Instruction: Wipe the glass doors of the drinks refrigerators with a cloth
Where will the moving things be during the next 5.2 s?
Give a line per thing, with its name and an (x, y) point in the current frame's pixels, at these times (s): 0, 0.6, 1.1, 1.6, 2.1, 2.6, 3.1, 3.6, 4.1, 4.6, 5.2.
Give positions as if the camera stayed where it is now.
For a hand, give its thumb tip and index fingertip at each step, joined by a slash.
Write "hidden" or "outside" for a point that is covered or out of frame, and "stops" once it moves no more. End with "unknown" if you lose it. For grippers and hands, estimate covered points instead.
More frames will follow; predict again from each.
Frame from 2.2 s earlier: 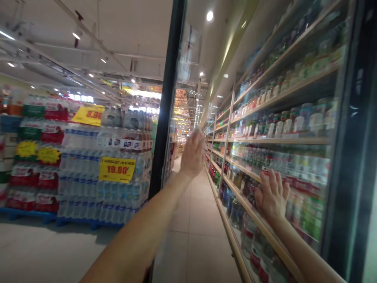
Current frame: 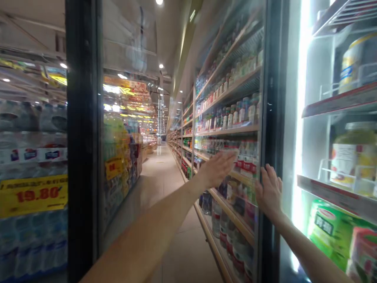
small white cloth: (232, 154) (248, 193) (216, 189) (175, 221) (141, 237) (113, 191) (143, 185) (151, 193) (193, 187) (219, 188) (223, 189)
left hand: (227, 164)/(233, 157) (240, 207)/(248, 200) (203, 223)/(214, 214) (159, 235)/(171, 229) (131, 245)/(144, 235) (120, 225)/(124, 208) (142, 206)/(141, 191) (131, 228)/(120, 210) (137, 225)/(122, 209) (157, 212)/(150, 195) (159, 212)/(150, 195)
right hand: (257, 180)/(262, 166) (265, 186)/(268, 171) (235, 208)/(235, 191) (206, 216)/(200, 199) (186, 219)/(179, 205) (182, 221)/(175, 205) (162, 228)/(152, 210) (164, 208)/(159, 196) (192, 211)/(188, 195) (204, 211)/(205, 195) (210, 212)/(214, 196)

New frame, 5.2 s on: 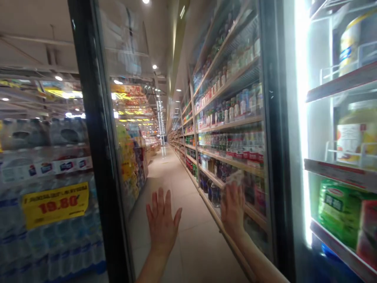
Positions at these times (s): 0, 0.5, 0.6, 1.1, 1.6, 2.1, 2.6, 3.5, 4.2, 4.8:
small white cloth: (234, 179) (204, 186) (214, 181) (224, 168) (235, 157) (247, 151) (240, 142) (205, 132) (178, 118) (129, 115)
left hand: (178, 206)/(169, 192) (177, 208)/(169, 193) (177, 208)/(170, 193) (175, 200)/(168, 185) (169, 200)/(165, 185) (163, 190)/(156, 175) (161, 179)/(151, 163) (161, 164)/(154, 149) (138, 167)/(131, 147) (100, 156)/(88, 135)
right hand: (225, 202)/(226, 187) (214, 205)/(208, 191) (221, 200)/(215, 187) (228, 187)/(223, 175) (224, 177)/(224, 164) (229, 168)/(231, 155) (227, 162)/(226, 150) (211, 153)/(205, 142) (171, 147)/(167, 133) (135, 139)/(125, 128)

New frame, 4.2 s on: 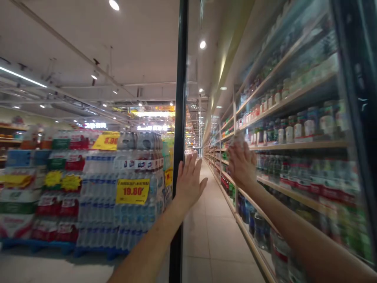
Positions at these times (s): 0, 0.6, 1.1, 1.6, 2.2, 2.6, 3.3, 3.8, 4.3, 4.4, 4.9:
small white cloth: (237, 139) (200, 135) (200, 126) (195, 127) (280, 114) (338, 122) (258, 135) (262, 126) (226, 116) (199, 137) (188, 204)
left hand: (202, 177)/(200, 160) (183, 164)/(179, 149) (186, 157)/(183, 143) (195, 141)/(191, 126) (213, 146)/(207, 132) (226, 149)/(219, 133) (228, 151)/(219, 135) (222, 159)/(215, 141) (192, 164)/(188, 147) (188, 164)/(183, 147) (183, 188)/(180, 170)
right hand: (229, 164)/(226, 151) (201, 153)/(195, 145) (200, 150)/(193, 141) (207, 143)/(200, 135) (256, 135)/(255, 123) (302, 135)/(306, 125) (270, 152)/(261, 141) (255, 147)/(248, 136) (217, 144)/(213, 132) (205, 157)/(197, 148) (202, 212)/(190, 207)

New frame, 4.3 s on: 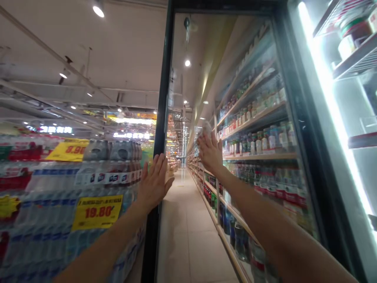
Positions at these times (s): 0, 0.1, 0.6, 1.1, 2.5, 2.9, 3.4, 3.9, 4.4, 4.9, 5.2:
small white cloth: (206, 130) (180, 149) (166, 223) (163, 278) (218, 252) (227, 265) (292, 235) (270, 231) (252, 240) (270, 226) (253, 225)
left hand: (171, 177)/(168, 159) (167, 178)/(162, 160) (160, 205)/(158, 185) (155, 251)/(155, 228) (187, 259)/(185, 235) (198, 265)/(197, 241) (208, 263)/(207, 240) (210, 261)/(208, 239) (217, 259)/(217, 238) (220, 256)/(220, 235) (220, 256)/(219, 236)
right hand: (197, 156)/(193, 145) (185, 170)/(177, 160) (181, 230)/(167, 226) outside/(166, 281) (234, 276)/(216, 262) (247, 282)/(226, 267) (277, 264)/(273, 243) (262, 262)/(254, 240) (266, 268)/(255, 248) (270, 253)/(262, 234) (265, 252)/(257, 233)

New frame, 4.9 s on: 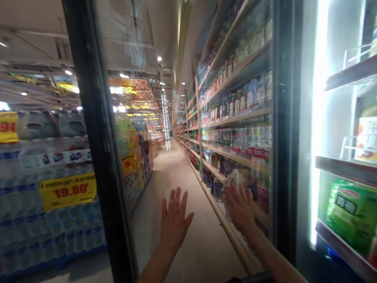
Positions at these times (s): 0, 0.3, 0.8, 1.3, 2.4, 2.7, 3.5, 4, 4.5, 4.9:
small white cloth: (233, 179) (219, 181) (234, 167) (259, 152) (188, 170) (189, 157) (225, 126) (210, 129) (205, 113) (195, 114)
left hand: (187, 210)/(185, 194) (186, 210)/(185, 194) (184, 200)/(180, 183) (182, 188)/(175, 170) (167, 187)/(157, 169) (160, 188)/(148, 169) (167, 158)/(157, 138) (166, 150)/(157, 131) (164, 149)/(155, 130) (161, 141)/(151, 123)
right hand: (230, 200)/(225, 187) (226, 199)/(220, 186) (234, 185)/(229, 173) (238, 173)/(238, 160) (198, 184)/(190, 173) (193, 180)/(186, 167) (222, 148)/(218, 138) (217, 147)/(210, 137) (214, 129)/(209, 119) (207, 129)/(200, 121)

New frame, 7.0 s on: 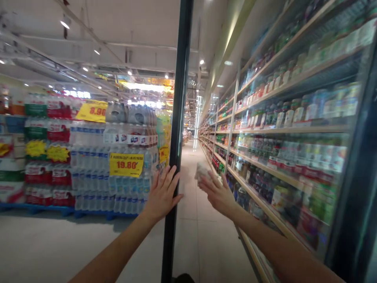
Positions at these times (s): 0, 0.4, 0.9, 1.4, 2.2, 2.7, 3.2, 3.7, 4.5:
small white cloth: (202, 173) (220, 188) (232, 217) (256, 201) (328, 213) (297, 221) (269, 217) (266, 217) (276, 207)
left hand: (181, 193)/(180, 175) (196, 217)/(195, 199) (212, 225)/(210, 206) (227, 223)/(227, 205) (235, 221)/(236, 204) (227, 226)/(230, 212) (228, 226)/(230, 212) (227, 227)/(230, 213) (223, 223)/(222, 206)
right hand: (208, 203)/(195, 195) (227, 218)/(216, 208) (240, 230)/(230, 219) (254, 222)/(249, 209) (296, 230)/(302, 215) (278, 238)/(278, 221) (278, 244)/(273, 227) (276, 239)/(269, 221) (276, 228)/(274, 212)

